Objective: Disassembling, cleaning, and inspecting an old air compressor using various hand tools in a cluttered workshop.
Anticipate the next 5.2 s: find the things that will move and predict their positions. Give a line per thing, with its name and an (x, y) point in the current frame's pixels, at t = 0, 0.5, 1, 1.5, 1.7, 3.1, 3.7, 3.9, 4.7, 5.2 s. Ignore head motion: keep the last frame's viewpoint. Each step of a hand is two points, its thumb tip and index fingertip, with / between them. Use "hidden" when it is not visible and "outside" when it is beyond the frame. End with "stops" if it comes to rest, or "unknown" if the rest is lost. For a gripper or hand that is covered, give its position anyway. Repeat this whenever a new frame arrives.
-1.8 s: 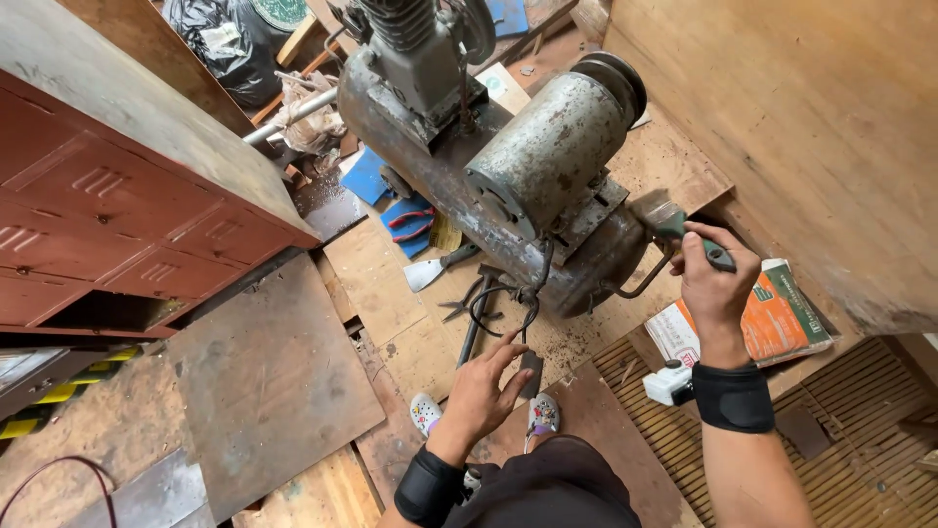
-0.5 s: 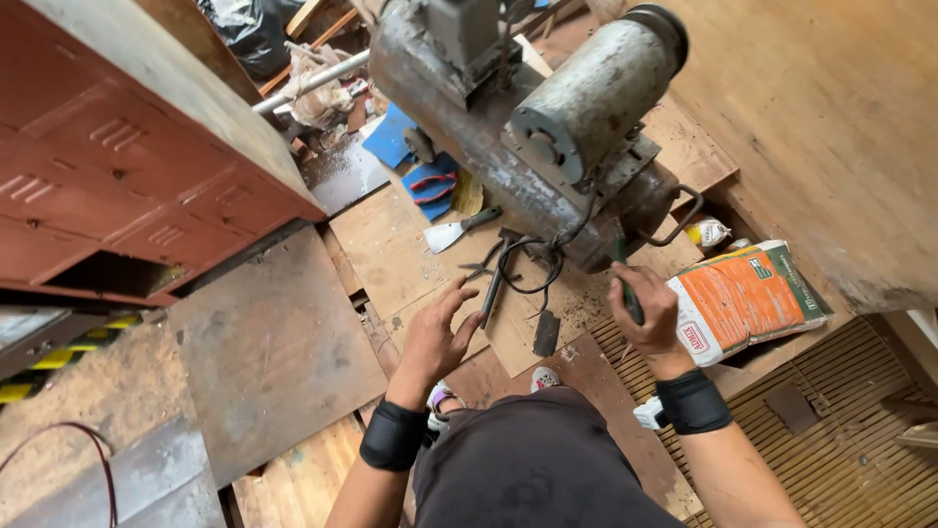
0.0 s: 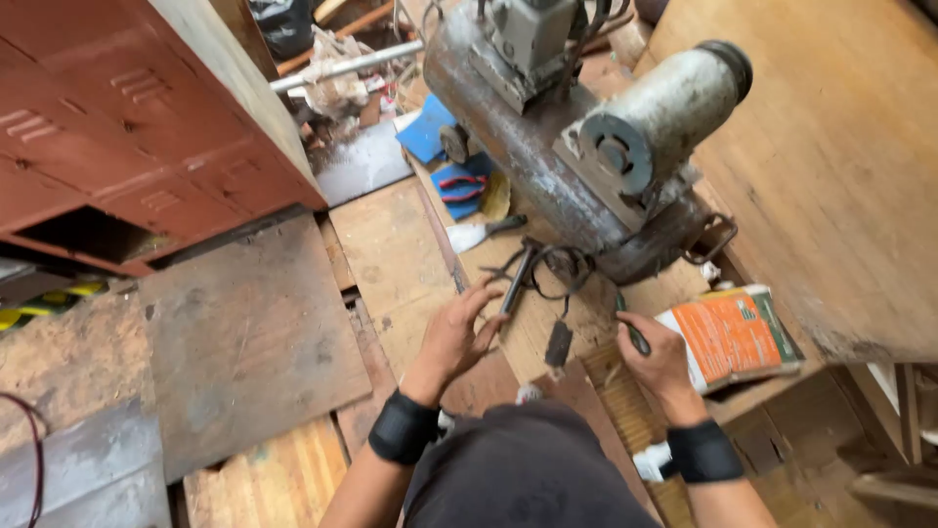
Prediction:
green-handled paintbrush: (627, 320) (636, 328) (614, 306) (695, 296) (659, 283) (769, 252) (739, 262) (732, 261) (704, 236) (743, 261)
left hand: (506, 325)/(501, 300) (524, 341)/(520, 317) (526, 367)/(521, 339) (513, 392)/(505, 368) (509, 387)/(507, 361) (639, 330)/(647, 306) (690, 323)/(694, 309) (696, 319)/(698, 303) (698, 339)/(697, 319) (697, 344)/(695, 326)
right hand: (625, 329)/(623, 319) (631, 346)/(632, 331) (612, 307)/(613, 290) (682, 305)/(683, 285) (660, 303)/(662, 284) (770, 269)/(778, 256) (748, 275)/(743, 263) (729, 273)/(732, 259) (703, 242)/(698, 244) (748, 262)/(740, 259)

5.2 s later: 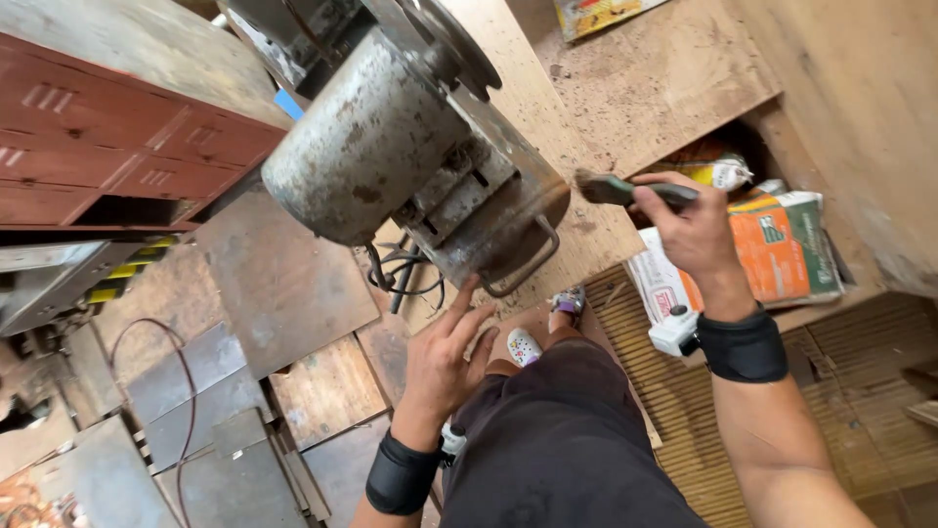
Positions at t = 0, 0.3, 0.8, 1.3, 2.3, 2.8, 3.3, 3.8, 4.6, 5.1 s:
green-handled paintbrush: (633, 191) (722, 254) (693, 186) (585, 81) (630, 103) (705, 56) (822, 121) (887, 254) (591, 294) (500, 312)
left hand: (497, 329)/(492, 310) (494, 334)/(490, 315) (521, 266)/(511, 247) (591, 259)/(588, 253) (622, 272)/(604, 269) (651, 242)/(630, 234) (642, 368)/(616, 363) (637, 485)/(614, 476) (441, 417)/(426, 408) (398, 388)/(385, 379)
right hand: (637, 193)/(634, 187) (730, 252)/(727, 240) (712, 187)/(705, 176) (598, 108)/(586, 78) (646, 131)/(622, 102) (680, 69)/(671, 47) (840, 129)/(834, 113) (901, 274)/(899, 249) (586, 290)/(600, 280) (493, 309)/(510, 299)

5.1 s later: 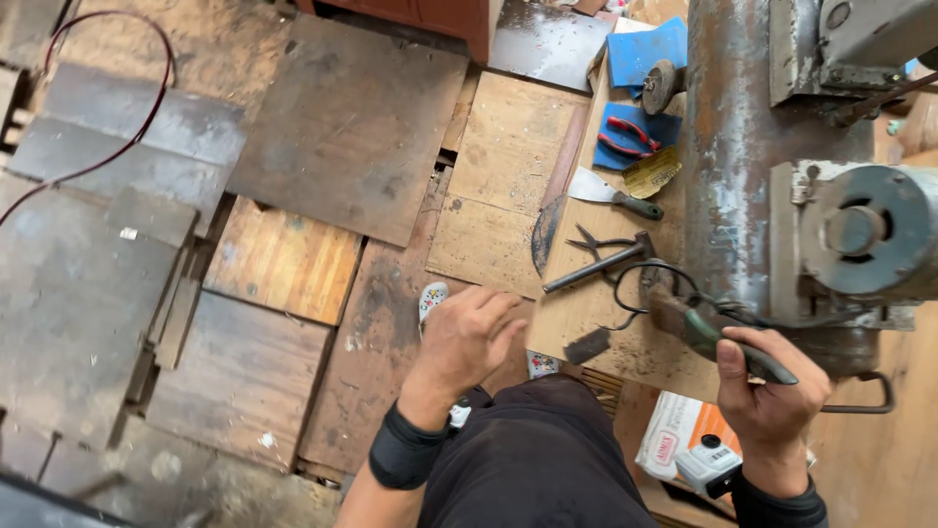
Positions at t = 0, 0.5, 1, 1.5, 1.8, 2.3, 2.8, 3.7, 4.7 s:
green-handled paintbrush: (715, 339) (640, 319) (639, 218) (643, 111) (672, 108) (825, 58) (672, 98) (567, 164) (548, 170)
left hand: (524, 323)/(516, 303) (462, 192)/(468, 176) (453, 44)/(462, 25) outside outside outside outside outside outside
right hand: (723, 334)/(733, 336) (620, 273)/(632, 286) (638, 118)/(647, 133) (628, 6)/(659, 13) outside outside outside (571, 90)/(589, 97) outside

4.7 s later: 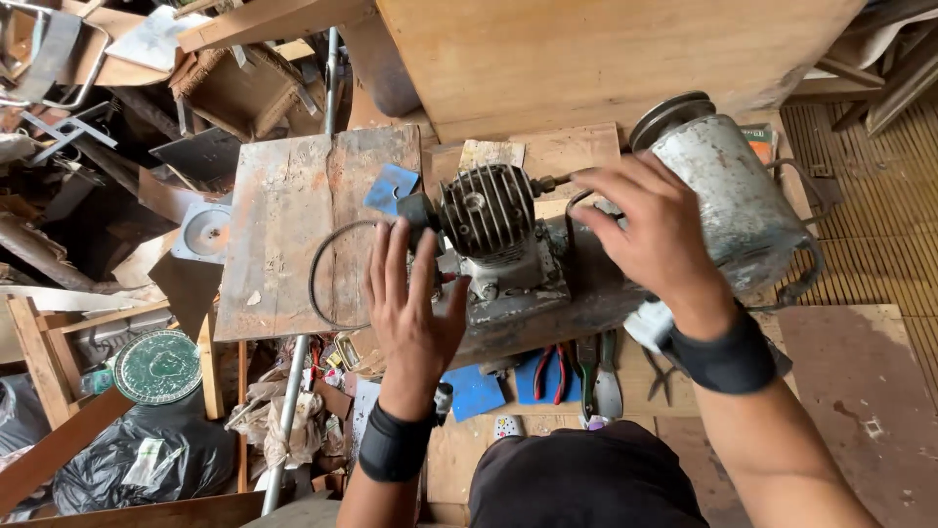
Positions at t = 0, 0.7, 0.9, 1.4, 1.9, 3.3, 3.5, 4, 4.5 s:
red-and-black handled pliers: (551, 370) (551, 370) (551, 370) (551, 370) (551, 370) (577, 398) (607, 370) (600, 275) (582, 265)
left hand: (463, 275)/(431, 230) (458, 264)/(424, 213) (454, 264)/(420, 210) (446, 263)/(417, 207) (437, 238)/(409, 194) (445, 229)/(415, 192) (430, 238)/(412, 192) (465, 269)/(436, 220) (458, 264)/(432, 214)
right hand: (574, 217)/(578, 192) (557, 182)/(550, 189) (557, 176)/(555, 188) (554, 173)/(534, 159) (558, 167)/(537, 156) (588, 411)/(584, 419) (633, 401)/(615, 391) (618, 316)/(590, 258) (601, 320)/(580, 276)

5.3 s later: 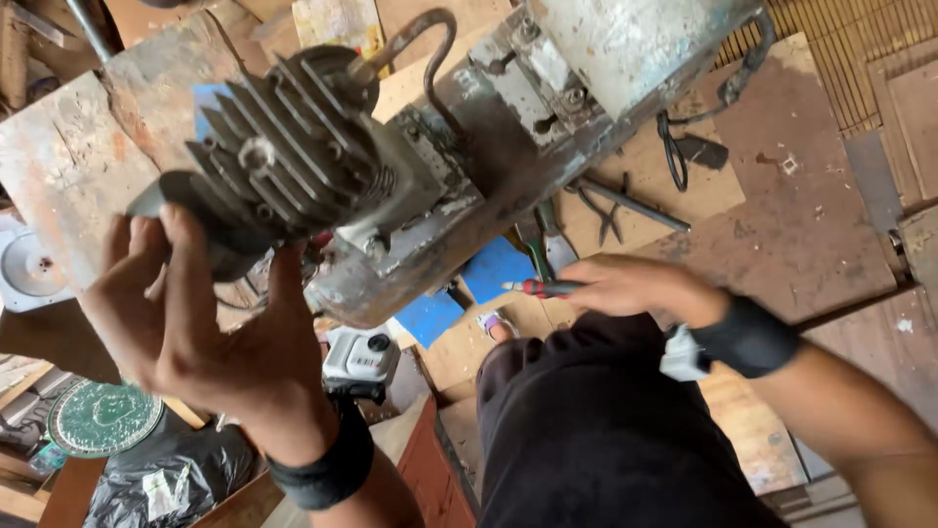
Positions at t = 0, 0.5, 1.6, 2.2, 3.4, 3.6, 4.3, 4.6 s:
red-and-black handled pliers: (545, 287) (504, 270) (509, 285) stops
dark metal long-nose pliers: (605, 211) (605, 211) (582, 234) (599, 283) (499, 252) (486, 226) (486, 204) (450, 174)
left hand: (276, 237)/(195, 218) (278, 266)/(203, 224) (295, 259)/(200, 220) (470, 308)/(384, 261) (509, 261)/(480, 245) (377, 248)/(299, 225) (339, 236)/(218, 208) (334, 241)/(207, 214)
right hand: (569, 302)/(569, 300) (528, 292)/(520, 274) (578, 248)/(587, 244) (593, 269)/(571, 282) (516, 294)/(514, 271) (523, 268)/(521, 254) (518, 238)/(488, 240) (472, 214)/(442, 210)

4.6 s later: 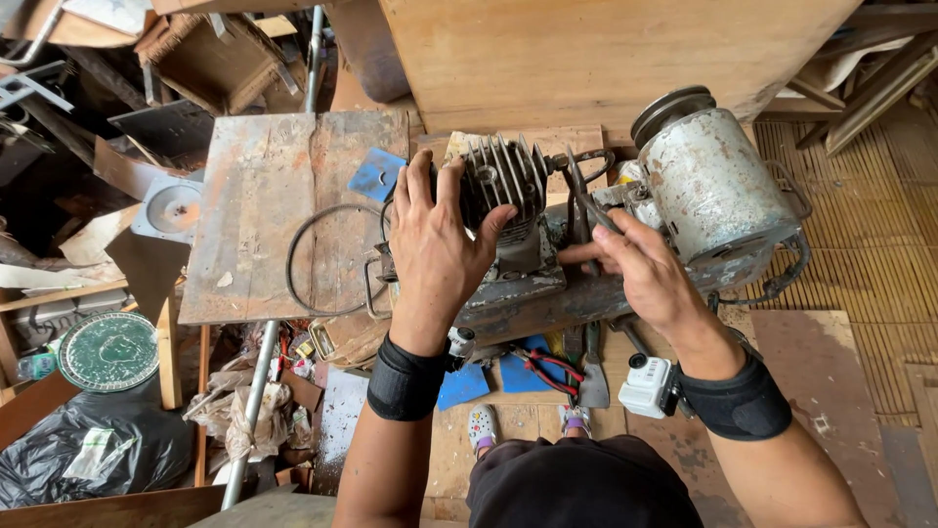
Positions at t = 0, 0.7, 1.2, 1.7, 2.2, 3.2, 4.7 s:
dark metal long-nose pliers: (589, 208) (569, 208) (563, 200) (578, 206) (572, 209) (572, 204) (562, 192)
right hand: (601, 228)/(572, 231) (576, 230)/(555, 242) (572, 228)/(561, 245) (589, 236)/(574, 247) (582, 242)/(576, 262) (584, 231)/(580, 242) (570, 213)/(561, 236)

